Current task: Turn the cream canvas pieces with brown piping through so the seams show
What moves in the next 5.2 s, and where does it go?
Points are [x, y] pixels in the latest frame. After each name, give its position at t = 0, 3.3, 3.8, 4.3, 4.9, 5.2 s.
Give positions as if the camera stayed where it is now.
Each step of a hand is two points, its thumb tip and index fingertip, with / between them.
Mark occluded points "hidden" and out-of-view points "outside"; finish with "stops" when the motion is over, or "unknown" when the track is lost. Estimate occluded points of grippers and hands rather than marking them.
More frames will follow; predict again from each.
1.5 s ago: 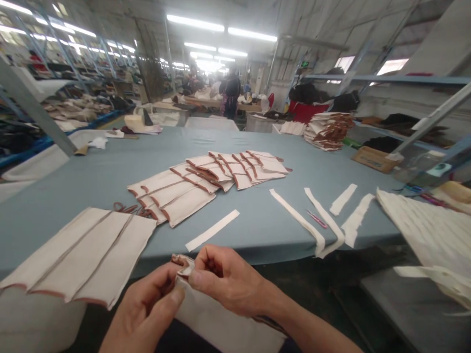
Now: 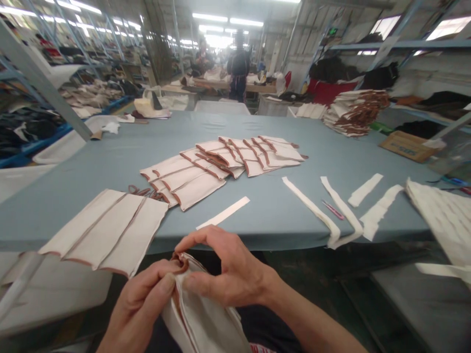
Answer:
cream canvas piece with brown piping: [200, 312] [201, 313] [201, 314] [182, 312] [179, 307] [179, 302]
left hand: [173, 271]/[180, 288] [163, 323]/[173, 307] unknown
right hand: [181, 283]/[180, 258] [201, 300]/[197, 304] [177, 293]/[192, 294] [174, 296]/[185, 281] [177, 289]/[170, 282] [179, 294]/[183, 300]

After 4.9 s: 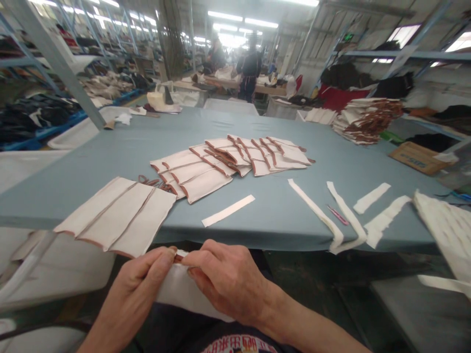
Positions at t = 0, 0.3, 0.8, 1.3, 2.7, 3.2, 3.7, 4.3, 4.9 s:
cream canvas piece with brown piping: [185, 289] [185, 284] [191, 261] [186, 264] [215, 263] stops
left hand: [177, 252]/[177, 276] [177, 260]/[176, 281] [181, 254]/[181, 274] [191, 261]/[187, 278] [217, 235]/[213, 227] unknown
right hand: [189, 269]/[181, 263] [188, 277]/[190, 283] [189, 267]/[202, 265] [188, 273]/[199, 269] [213, 209]/[215, 209] [231, 199]/[230, 201] [235, 198]/[234, 200] [224, 208]/[223, 214] [235, 195]/[233, 199]

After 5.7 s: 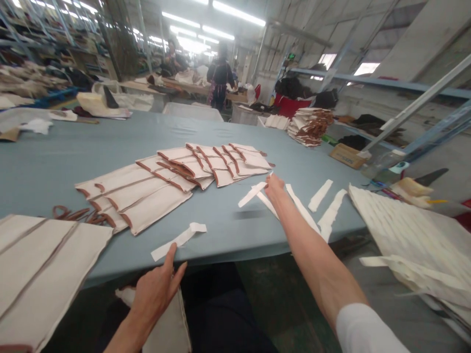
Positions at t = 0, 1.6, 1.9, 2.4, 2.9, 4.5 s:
thin white tape strip: [255, 191] [158, 294] [154, 305] [178, 288] [200, 277] [236, 224]
left hand: [179, 264]/[171, 246] [158, 312]/[161, 313] [157, 309]/[163, 315] [160, 312]/[161, 333] [195, 279]/[197, 294] [214, 266]/[210, 283]
right hand: [268, 163]/[268, 165] [159, 299]/[160, 305] [154, 316]/[155, 330] [195, 268]/[194, 282] [219, 252]/[222, 245] [254, 164]/[258, 162]

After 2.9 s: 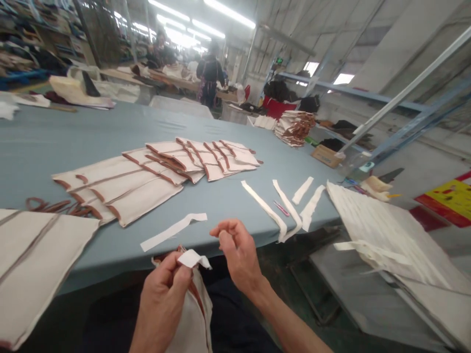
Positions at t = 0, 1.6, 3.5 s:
thin white tape strip: [193, 259] [225, 215] [217, 219]
left hand: [188, 260]/[190, 275] [205, 253]/[201, 269] [199, 234]/[210, 224]
right hand: [211, 234]/[213, 229] [243, 159]/[246, 158] [238, 143]/[240, 143]

